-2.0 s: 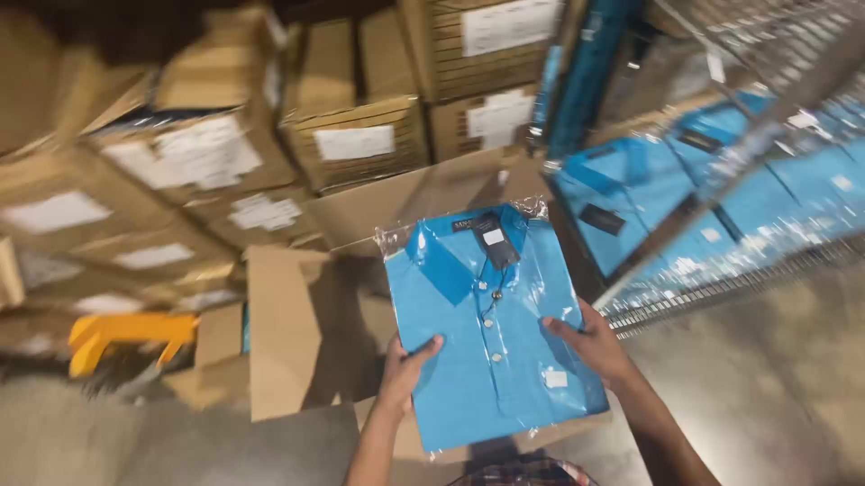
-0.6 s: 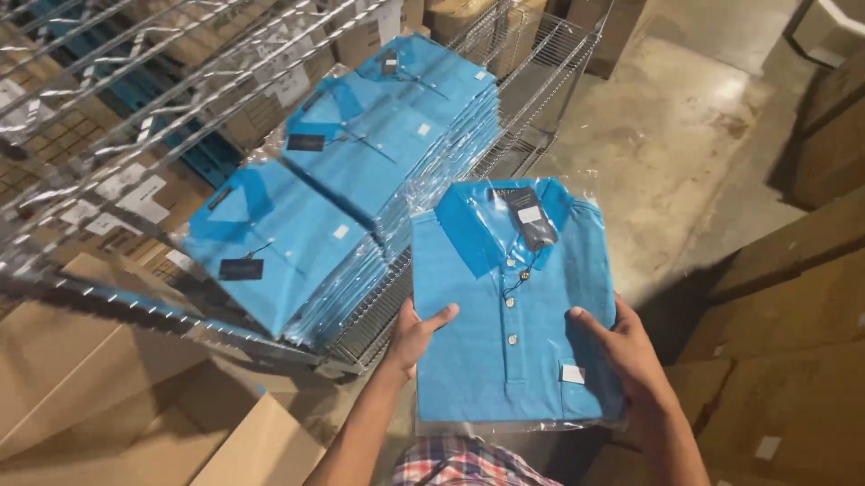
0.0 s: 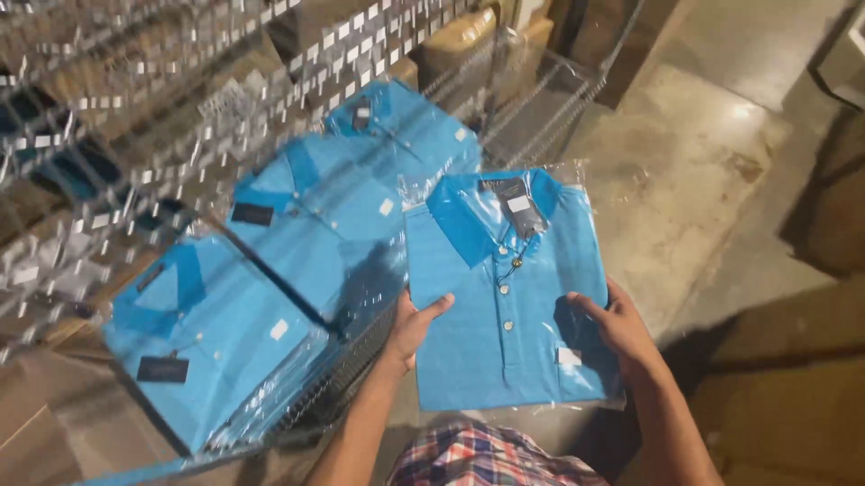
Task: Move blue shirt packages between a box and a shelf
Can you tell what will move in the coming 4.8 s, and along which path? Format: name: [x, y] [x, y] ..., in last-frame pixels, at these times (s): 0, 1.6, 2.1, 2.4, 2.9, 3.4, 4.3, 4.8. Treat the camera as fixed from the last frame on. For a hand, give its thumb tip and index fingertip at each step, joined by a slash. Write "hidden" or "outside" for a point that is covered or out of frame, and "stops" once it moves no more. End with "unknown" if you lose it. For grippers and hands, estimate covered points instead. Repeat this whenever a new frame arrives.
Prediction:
blue polo shirt in clear plastic: [508, 293] [414, 140] [402, 150] [405, 138] [409, 151] [409, 151] [409, 151] hidden
left hand: [460, 296]/[443, 278] [387, 188]/[376, 198] [381, 179]/[376, 182] [387, 178]/[368, 180] [413, 158]/[405, 156] [411, 222]/[409, 215] outside outside
right hand: [561, 299]/[570, 285] [455, 104]/[452, 113] [449, 137]/[449, 137] [443, 115]/[444, 124] [456, 82]/[449, 88] [472, 111]/[455, 128] [370, 326]/[358, 339] outside

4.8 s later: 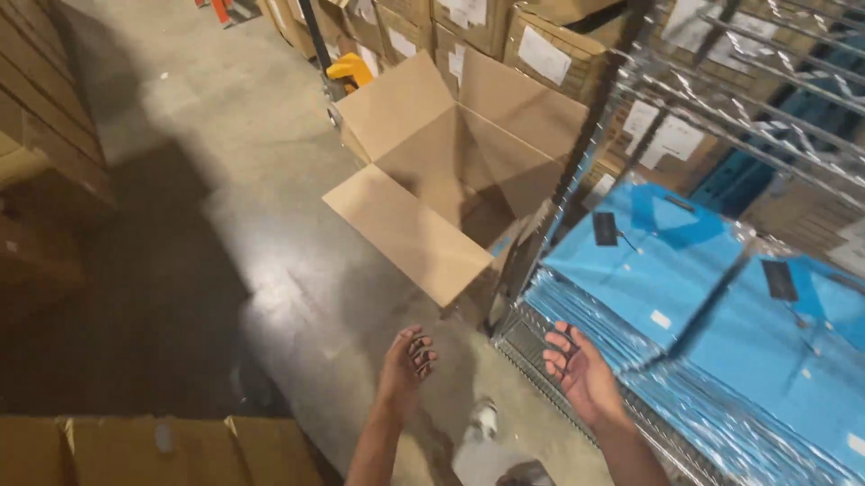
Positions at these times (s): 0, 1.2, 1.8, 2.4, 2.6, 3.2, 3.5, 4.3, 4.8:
blue polo shirt in clear plastic: hidden [501, 199] [510, 213] [507, 209] [495, 200] [486, 167] [485, 154] [455, 112] [431, 106]
left hand: [410, 331]/[419, 330] [445, 191]/[450, 196] [517, 246]/[512, 248] [500, 230]/[512, 225] [490, 212]/[500, 212] [463, 168]/[478, 165] [454, 148]/[470, 143] [430, 120]/[434, 110] [414, 107]/[432, 101]
right hand: [573, 329]/[557, 324] [480, 215]/[478, 217] [495, 265]/[508, 270] [501, 253]/[512, 260] [501, 239]/[504, 248] [512, 201]/[506, 226] [506, 197]/[518, 219] [478, 137]/[502, 135] [457, 145]/[490, 146]

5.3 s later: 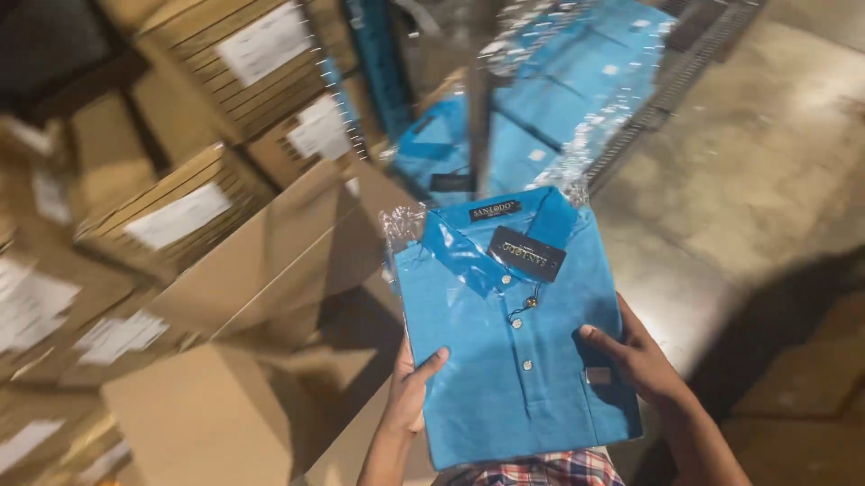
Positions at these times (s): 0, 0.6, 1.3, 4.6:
blue polo shirt in clear plastic: [516, 331] [731, 272] [807, 158] [581, 47]
left hand: [444, 351]/[429, 315] [659, 267]/[636, 239] [740, 154]/[720, 137] [591, 56]/[575, 54]
right hand: [585, 330]/[582, 291] [803, 281]/[798, 253] outside [601, 44]/[602, 49]

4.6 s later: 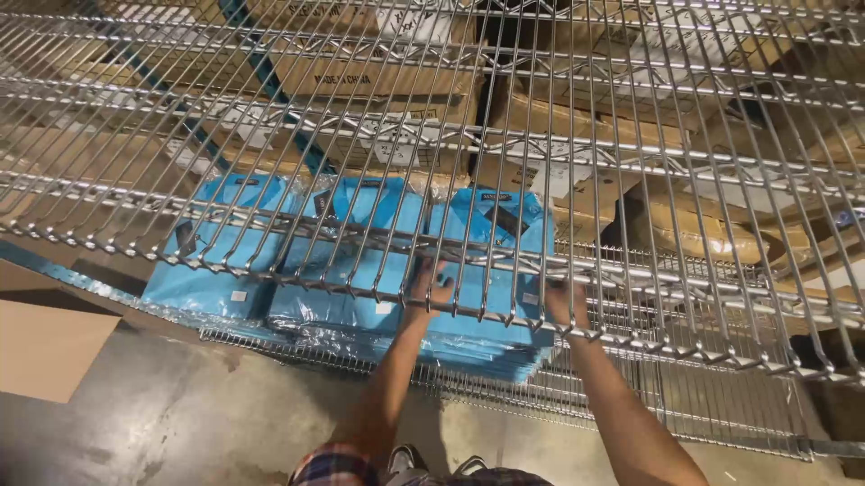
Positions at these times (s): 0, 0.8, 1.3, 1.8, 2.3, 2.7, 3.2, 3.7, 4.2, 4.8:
blue polo shirt in clear plastic: hidden hidden hidden hidden hidden [211, 274] [211, 274] [211, 274] [197, 263] [131, 249]
left hand: [453, 280]/[450, 263] [310, 321]/[329, 320] [133, 382]/[155, 378] outside outside outside [31, 252]/[45, 254] [191, 279]/[198, 281] [195, 269]/[204, 252] [108, 240]/[115, 222]
right hand: [533, 285]/[538, 290] [521, 285]/[503, 291] [360, 307]/[347, 315] [134, 336]/[127, 345] [25, 295]/[18, 305] [9, 244]/[8, 254] [75, 254]/[71, 259] [150, 276]/[171, 275] [178, 274]/[196, 277] [162, 252]/[179, 271]

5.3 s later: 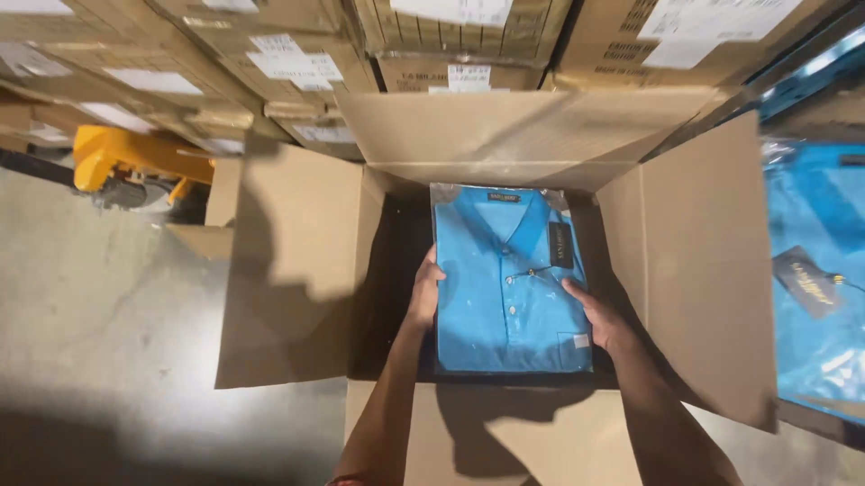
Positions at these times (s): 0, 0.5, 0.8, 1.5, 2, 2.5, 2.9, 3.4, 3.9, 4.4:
blue polo shirt in clear plastic: [510, 281] [532, 309] [546, 342] outside outside outside outside outside outside outside
left hand: [455, 275]/[448, 232] [440, 315]/[411, 253] [440, 354]/[404, 267] outside/[472, 360] outside outside outside outside outside outside
right hand: [558, 278]/[562, 277] [616, 336]/[624, 314] [658, 385]/[678, 329] outside outside outside outside outside outside outside

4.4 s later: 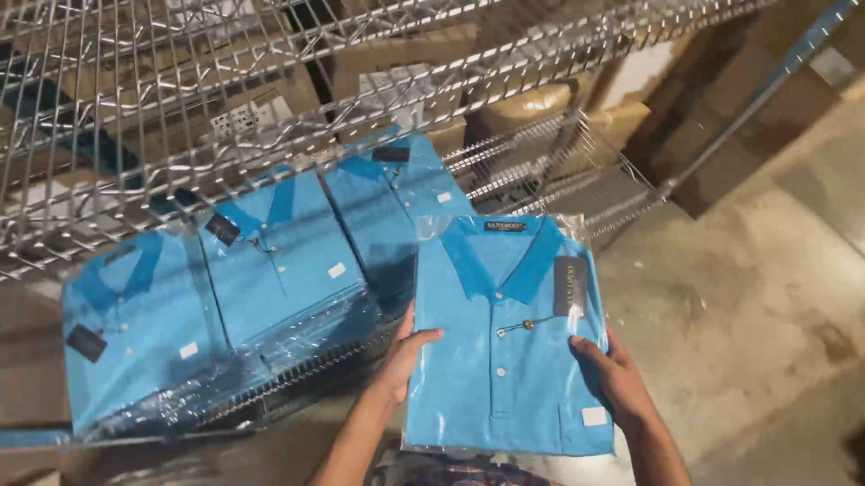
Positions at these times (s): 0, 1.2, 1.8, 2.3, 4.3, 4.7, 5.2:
blue polo shirt in clear plastic: [507, 335] [415, 203] [408, 201] [401, 191] stops
left hand: [439, 332]/[423, 293] [366, 220]/[348, 209] [373, 217]/[352, 199] [379, 226]/[380, 216] [426, 385]/[404, 326] outside/[219, 453] outside/[235, 449]
right hand: [574, 337]/[572, 316] [486, 187]/[475, 189] [442, 192]/[454, 178] [468, 174]/[462, 179] [482, 335]/[438, 300] [605, 209]/[557, 201] [600, 228]/[556, 215]

